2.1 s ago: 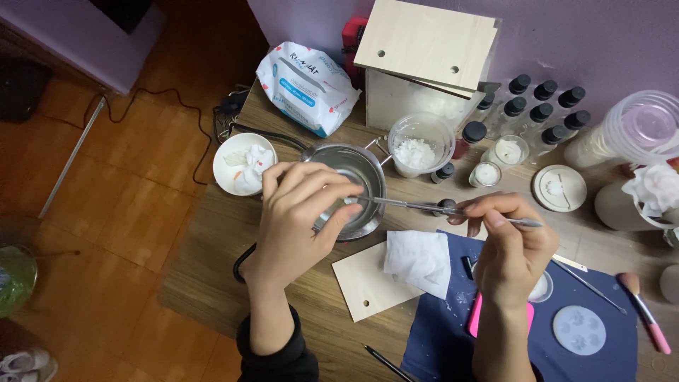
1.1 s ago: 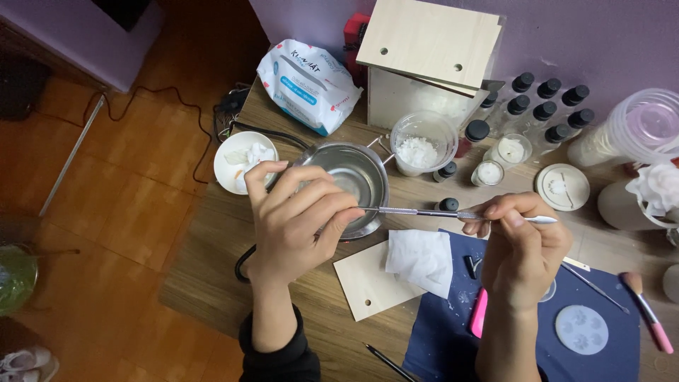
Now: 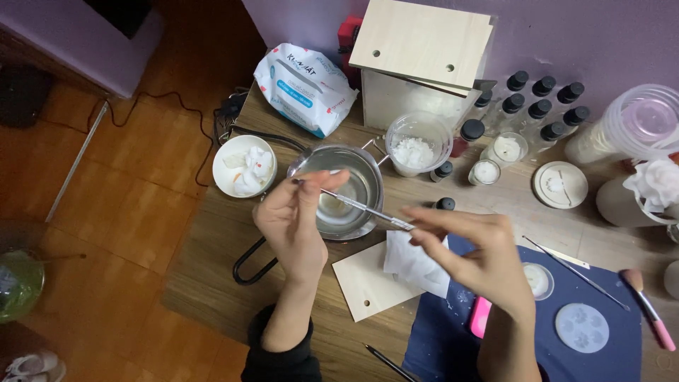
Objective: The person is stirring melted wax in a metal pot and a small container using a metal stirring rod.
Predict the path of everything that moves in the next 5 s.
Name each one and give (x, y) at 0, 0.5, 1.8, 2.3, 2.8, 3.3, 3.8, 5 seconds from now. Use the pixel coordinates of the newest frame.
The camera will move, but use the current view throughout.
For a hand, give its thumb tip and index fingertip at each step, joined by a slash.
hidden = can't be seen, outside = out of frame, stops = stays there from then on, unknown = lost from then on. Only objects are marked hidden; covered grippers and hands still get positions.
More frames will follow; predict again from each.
thin metal stirring rod: (398, 223) (393, 244) (426, 232) (422, 235) (419, 238) (420, 238) (416, 243) (406, 242)
left hand: (313, 177)/(333, 178) (311, 174)/(339, 187) (321, 183)/(332, 187) (313, 189)/(330, 177) (326, 192)/(331, 194) (335, 194)/(342, 183) (328, 188)/(335, 194) (328, 183)/(346, 189)
right hand: (413, 234)/(405, 218) (416, 267)/(400, 248) (462, 261)/(443, 241) (452, 263)/(436, 241) (447, 264)/(432, 243) (448, 264)/(430, 243) (448, 269)/(431, 250) (438, 270)/(423, 254)

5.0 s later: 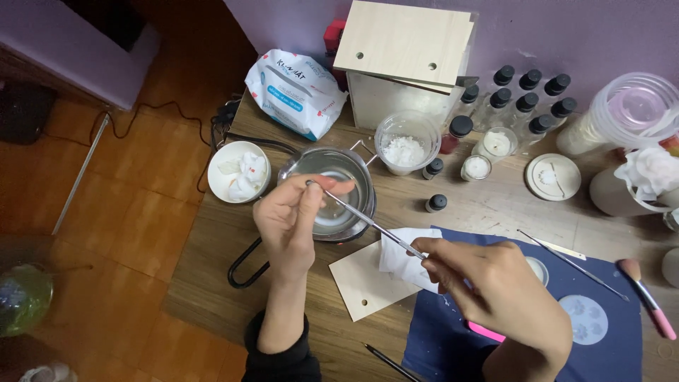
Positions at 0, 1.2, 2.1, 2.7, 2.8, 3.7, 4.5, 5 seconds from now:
thin metal stirring rod: (397, 240) (403, 240) (394, 245) (395, 245) (396, 245) (402, 262) (405, 262) (411, 251)
left hand: (317, 185)/(336, 190) (330, 196)/(343, 196) (313, 187)/(330, 186) (315, 186)/(328, 185) (315, 186)/(327, 185) (325, 203)/(343, 209) (320, 197)/(334, 196) (308, 189)/(320, 186)
right hand: (431, 267)/(416, 252) (439, 269)/(426, 255) (427, 275)/(413, 258) (430, 275)/(418, 260) (428, 275)/(416, 259) (436, 292)/(408, 290) (441, 288)/(421, 294) (444, 279)/(425, 276)

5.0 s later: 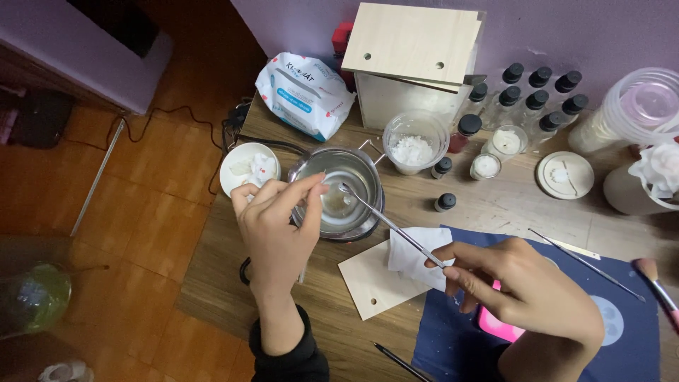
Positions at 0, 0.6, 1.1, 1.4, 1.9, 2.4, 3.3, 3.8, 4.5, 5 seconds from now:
thin metal stirring rod: (417, 245) (413, 248) (411, 242) (407, 242) (402, 241) (402, 241) (427, 211) (415, 190) (391, 194) (389, 194)
left hand: (315, 184)/(326, 182) (342, 190)/(344, 199) (338, 189)/(330, 191) (331, 190)/(335, 196) (315, 182)/(324, 182) (320, 186)/(328, 184) (315, 185)/(322, 183) (310, 194)/(316, 202) (316, 193)/(307, 205) (316, 192)/(308, 190)
right hand: (450, 273)/(432, 270) (448, 270)/(432, 271) (447, 269)/(431, 263) (448, 267)/(433, 264) (437, 269)/(426, 265) (434, 272)/(424, 259) (454, 239)/(440, 217) (457, 192)/(435, 192) (420, 187)/(402, 201) (414, 190)/(398, 204)

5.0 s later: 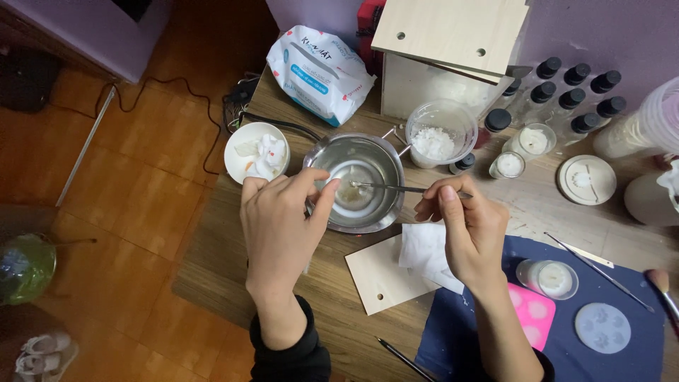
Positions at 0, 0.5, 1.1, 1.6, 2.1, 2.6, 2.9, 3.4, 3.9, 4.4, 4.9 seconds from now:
left hand: (337, 182)/(328, 179) (336, 182)/(328, 179) (333, 181)/(327, 183) (324, 177)/(328, 185) (330, 194)/(313, 177) (327, 240)/(295, 212) (327, 237)/(298, 230) stops

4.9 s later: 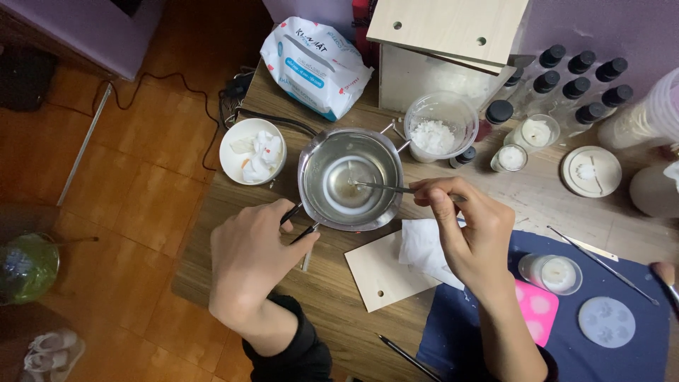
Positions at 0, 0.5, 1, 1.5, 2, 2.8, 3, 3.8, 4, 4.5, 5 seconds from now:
left hand: (320, 234)/(292, 231) (320, 233)/(293, 230) (318, 235)/(292, 231) (320, 235)/(291, 235) (320, 234)/(291, 234) (320, 237)/(292, 233) (318, 238)/(293, 231) (318, 237)/(291, 234) (316, 233)/(291, 226) (319, 232)/(294, 217) (318, 231)/(294, 219)

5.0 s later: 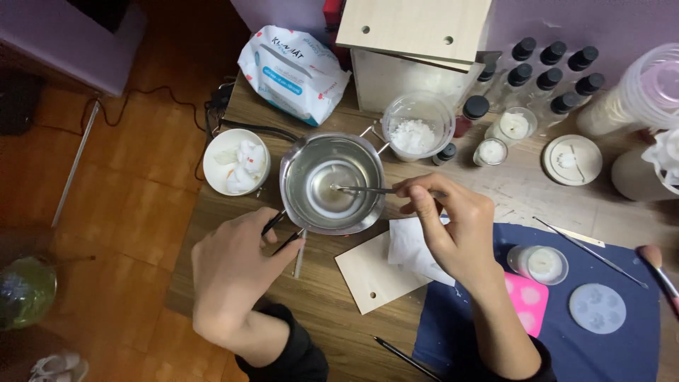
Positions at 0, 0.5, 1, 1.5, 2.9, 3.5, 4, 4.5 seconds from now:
thin metal stirring rod: (392, 191) (389, 192) (388, 194) (389, 193) (387, 193) (393, 196) (394, 173) (379, 171)
right hand: (415, 186)/(404, 199) (413, 189)/(403, 201) (409, 191)/(399, 201) (411, 190)/(401, 200) (405, 190)/(397, 198) (405, 191)/(400, 198) (426, 160)/(413, 163) (409, 147)/(401, 162)

